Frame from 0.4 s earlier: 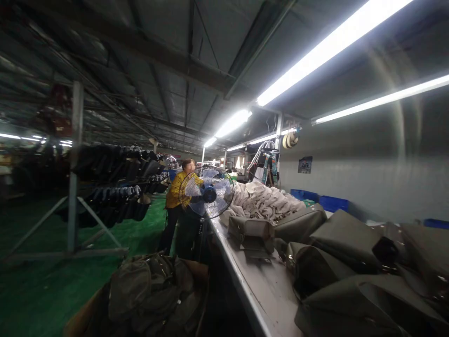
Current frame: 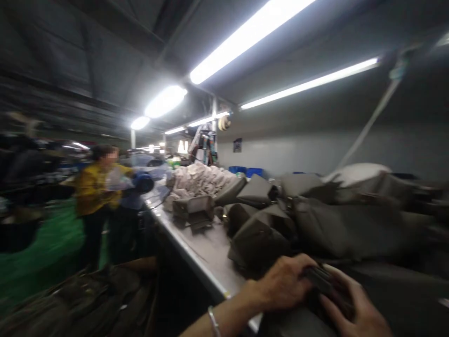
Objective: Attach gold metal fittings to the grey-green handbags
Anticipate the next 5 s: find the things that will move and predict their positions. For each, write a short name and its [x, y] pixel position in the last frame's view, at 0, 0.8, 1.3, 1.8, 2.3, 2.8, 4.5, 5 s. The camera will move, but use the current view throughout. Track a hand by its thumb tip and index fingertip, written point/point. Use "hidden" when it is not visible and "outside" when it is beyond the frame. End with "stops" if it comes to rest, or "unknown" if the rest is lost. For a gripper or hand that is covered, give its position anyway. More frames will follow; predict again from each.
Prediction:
grey-green handbag: [309, 309] outside outside [234, 328] outside outside hidden hidden
left hand: [319, 281]/[323, 274] [303, 314]/[305, 293] [312, 316]/outside outside [230, 321]/[225, 328] [326, 324]/[311, 323] unknown

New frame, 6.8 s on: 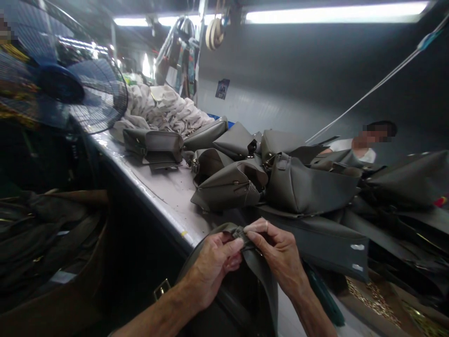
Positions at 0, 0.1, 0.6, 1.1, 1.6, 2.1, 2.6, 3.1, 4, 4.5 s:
grey-green handbag: [239, 286] [239, 285] [240, 282] [240, 280] [246, 278] [244, 274] [243, 282] [243, 283] [243, 292] [240, 297]
left hand: [247, 240]/[245, 242] [247, 239]/[245, 241] [246, 239]/[247, 241] [248, 239]/[248, 240] [247, 238]/[248, 239] [248, 238]/[250, 238] [246, 240]/[247, 241] [245, 239]/[245, 240] [248, 239]/[246, 236] [242, 232]/[238, 239]
right hand: [248, 231]/[245, 237] [247, 232]/[245, 237] [246, 231]/[245, 237] [244, 230]/[246, 235] [248, 232]/[248, 236] [247, 232]/[247, 238] [245, 232]/[246, 239] [247, 233]/[244, 229] [245, 231]/[247, 240] [245, 230]/[239, 229]

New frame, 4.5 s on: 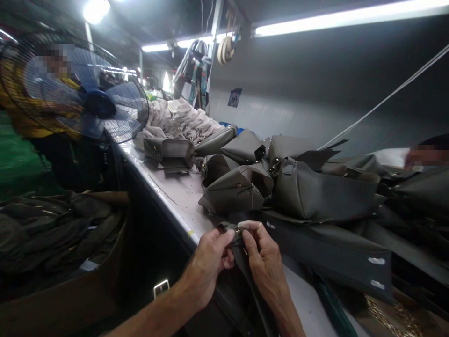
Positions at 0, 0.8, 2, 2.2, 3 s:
grey-green handbag: [235, 292] [233, 290] [242, 287] [244, 290] [240, 289]

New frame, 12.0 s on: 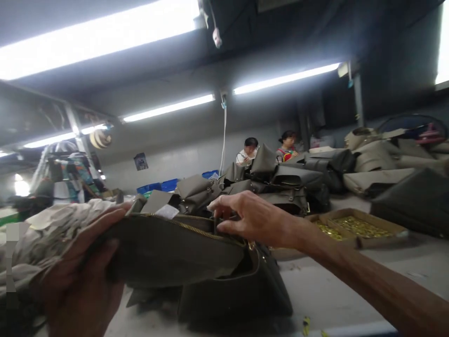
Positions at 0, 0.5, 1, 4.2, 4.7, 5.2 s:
grey-green handbag: [235, 286] [209, 261] [200, 248] [223, 274] [230, 271] [237, 269]
dark zippered bag lining: [175, 251] [195, 236] [207, 206] [217, 265] [224, 267] [233, 269]
left hand: [119, 231]/[125, 213] [166, 201]/[170, 187] [191, 193]/[194, 183] unknown
right hand: [220, 225]/[210, 215] [214, 228]/[219, 237] [213, 198]/[210, 202] [225, 245]/[224, 241] [301, 259]/[301, 262] [302, 266]/[301, 274]

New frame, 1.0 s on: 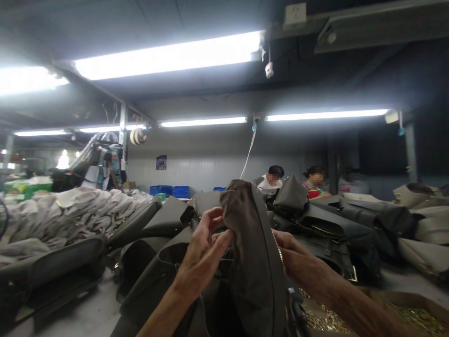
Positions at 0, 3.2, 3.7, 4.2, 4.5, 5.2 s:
grey-green handbag: [224, 309] outside outside outside outside outside
dark zippered bag lining: [254, 257] [232, 334] outside outside outside outside
right hand: [259, 246]/[250, 246] [244, 302]/[243, 295] outside outside outside [210, 301]/[212, 303]

